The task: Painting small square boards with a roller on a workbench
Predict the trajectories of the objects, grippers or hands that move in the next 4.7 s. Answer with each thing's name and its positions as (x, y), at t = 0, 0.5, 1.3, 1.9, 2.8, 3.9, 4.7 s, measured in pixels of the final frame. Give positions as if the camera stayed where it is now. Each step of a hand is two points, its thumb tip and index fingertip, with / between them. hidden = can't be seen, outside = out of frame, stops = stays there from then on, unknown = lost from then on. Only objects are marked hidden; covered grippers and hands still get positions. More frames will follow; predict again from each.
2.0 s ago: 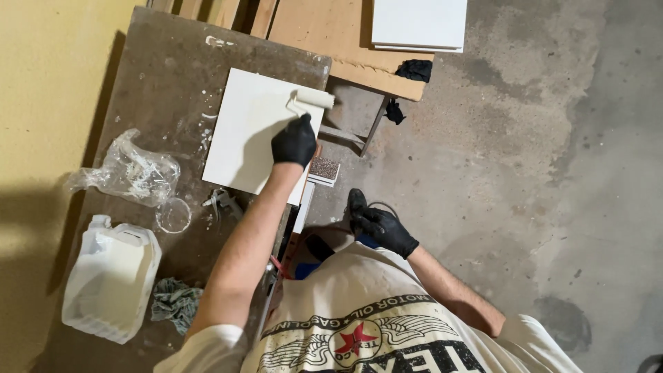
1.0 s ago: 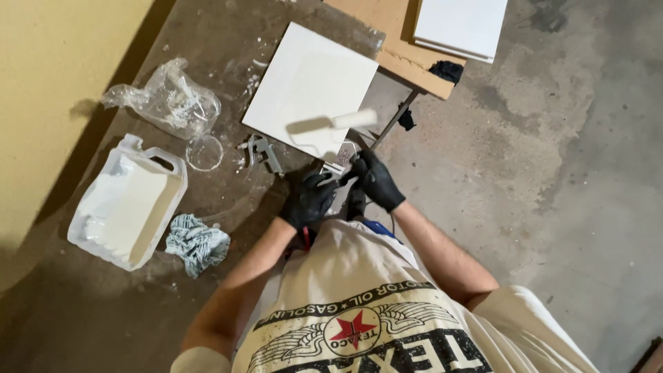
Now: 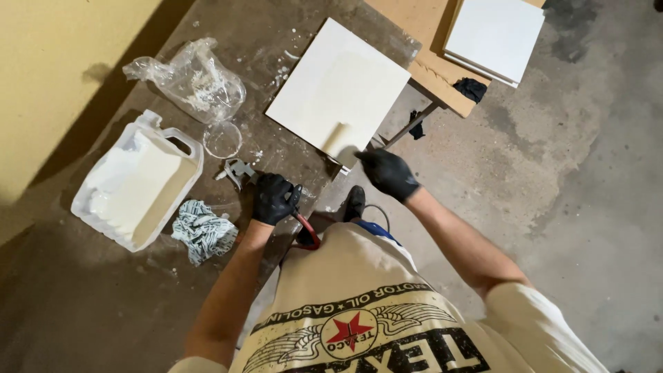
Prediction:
small paint roller: (341, 142) (346, 148) (337, 143) (354, 153) (320, 125) (300, 65) (293, 100)
left hand: (298, 188)/(289, 193) (296, 185)/(288, 191) (296, 183)/(288, 191) (296, 184)/(289, 189) (296, 182)/(298, 173) (291, 86)/(292, 79) (284, 109)/(283, 104)
right hand: (359, 164)/(354, 154) (364, 169)/(358, 159) (367, 165)/(361, 156) (382, 169)/(374, 162) (333, 162)/(328, 152) (334, 200)/(330, 208) (371, 181)/(364, 188)

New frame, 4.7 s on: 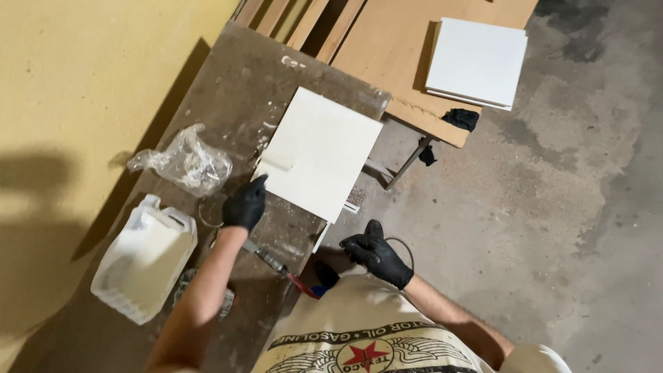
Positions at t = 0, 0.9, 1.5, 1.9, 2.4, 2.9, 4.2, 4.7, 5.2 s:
small paint roller: (276, 163) (303, 99) (320, 107) (306, 155) (303, 191) (316, 196) (332, 190) (322, 210) (349, 199)
left hand: (267, 174)/(268, 167) (295, 127)/(296, 117) (308, 132)/(310, 123) (304, 177)/(304, 166) (296, 215)/(298, 204) (308, 218)/(311, 202) (322, 222)/(324, 204) (314, 235)/(315, 225) (341, 258)/(336, 240)
right hand: (347, 236)/(344, 243) (359, 234)/(360, 248) (361, 245)/(364, 258) (372, 249)/(371, 248) (377, 251)/(375, 253) (383, 253)/(381, 260) (388, 265)/(384, 266) (375, 273)/(374, 277) (341, 250)/(342, 236)

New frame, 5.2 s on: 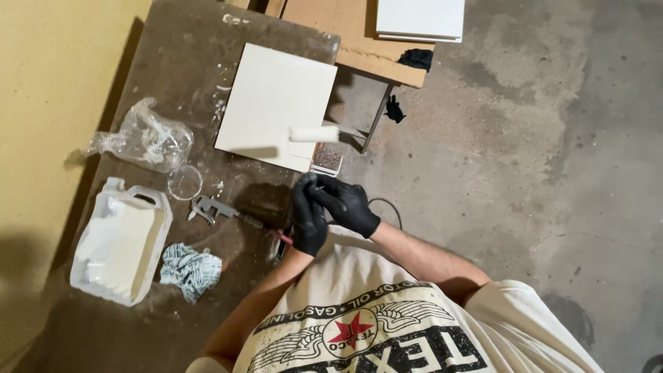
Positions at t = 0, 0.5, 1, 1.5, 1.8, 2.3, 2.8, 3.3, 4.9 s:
small paint roller: (312, 137) (315, 86) (290, 54) (261, 48) (306, 61) (280, 58) (325, 62) (330, 62) (317, 119)
left hand: (314, 196)/(306, 179) (253, 162)/(251, 164) (242, 154)/(249, 163) (240, 152)/(247, 160) (243, 151)/(247, 158) (248, 153)/(251, 160) (242, 150)/(248, 158) stops
right hand: (313, 189)/(313, 178) (346, 104)/(341, 90) (315, 64)/(316, 64) (286, 58)/(286, 53) (328, 67)/(327, 64) (299, 64)/(299, 60) (351, 67)/(351, 65) (355, 72)/(353, 68) (343, 140)/(336, 140)

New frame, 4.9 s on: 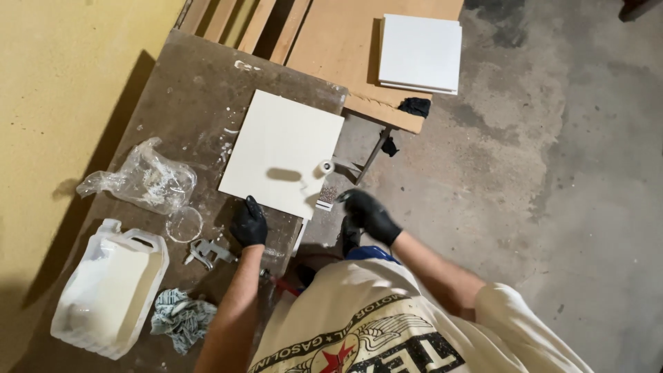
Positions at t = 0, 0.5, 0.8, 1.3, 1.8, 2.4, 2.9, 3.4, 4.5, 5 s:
small paint roller: (324, 173) (263, 205) (235, 196) (234, 173) (255, 94) (221, 197) (253, 149) (259, 135) (285, 101) (260, 200)
left hand: (249, 198)/(248, 202) (275, 242)/(262, 227) (226, 221)/(218, 213) (227, 197)/(228, 185) (251, 106)/(248, 107) (213, 229)/(214, 213) (246, 172)/(248, 160) (253, 158)/(256, 147) (276, 125)/(278, 113) (252, 229)/(253, 216)
right hand: (349, 195)/(342, 193) (264, 245)/(262, 241) (280, 271)/(276, 265) (337, 260)/(335, 256) (352, 254)/(348, 252) (322, 270)/(328, 279) (342, 262)/(342, 261) (346, 256)/(344, 256) (353, 257)/(349, 257) (337, 270)/(338, 278)

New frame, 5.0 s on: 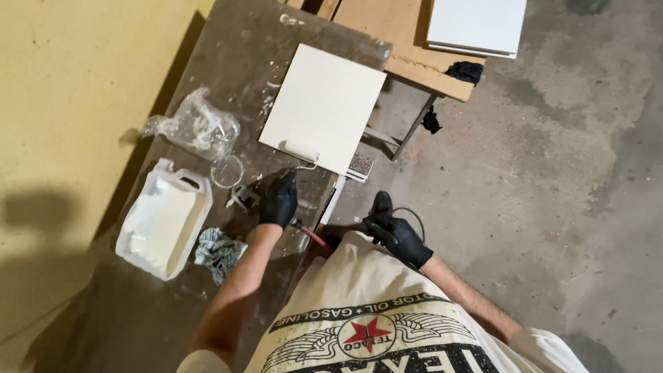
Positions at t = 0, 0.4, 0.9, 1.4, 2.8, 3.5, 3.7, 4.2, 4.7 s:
small paint roller: (300, 153) (309, 151) (346, 71) (312, 164) (329, 175) (365, 97) (344, 155) (370, 165) (349, 165)
left hand: (292, 180)/(293, 168) (300, 180)/(303, 167) (338, 97)/(339, 85) (304, 196)/(306, 183) (321, 210)/(323, 196) (359, 130)/(357, 113) (335, 184)/(336, 170) (343, 229)/(338, 209) (292, 187)/(288, 196)
right hand: (371, 222)/(371, 231) (370, 227)/(374, 242) (396, 213)/(392, 216) (374, 227)/(376, 235) (374, 230)/(376, 237) (401, 213)/(399, 218) (381, 214)/(380, 218) (369, 195)/(372, 182) (382, 175)/(374, 167)

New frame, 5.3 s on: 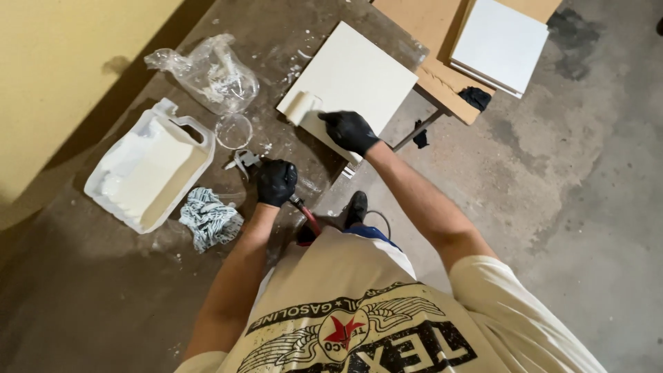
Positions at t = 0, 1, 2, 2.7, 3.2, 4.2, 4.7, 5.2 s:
small paint roller: (302, 108) (376, 135) (382, 137) (315, 72) (385, 122) (324, 58) (410, 106) (353, 55)
right hand: (327, 124)/(322, 114) (403, 152)/(396, 141) (411, 155)/(404, 143) (339, 89)/(335, 79) (409, 142)/(403, 129) (348, 79)/(344, 67) (436, 127)/(430, 116) (374, 73)/(371, 65)

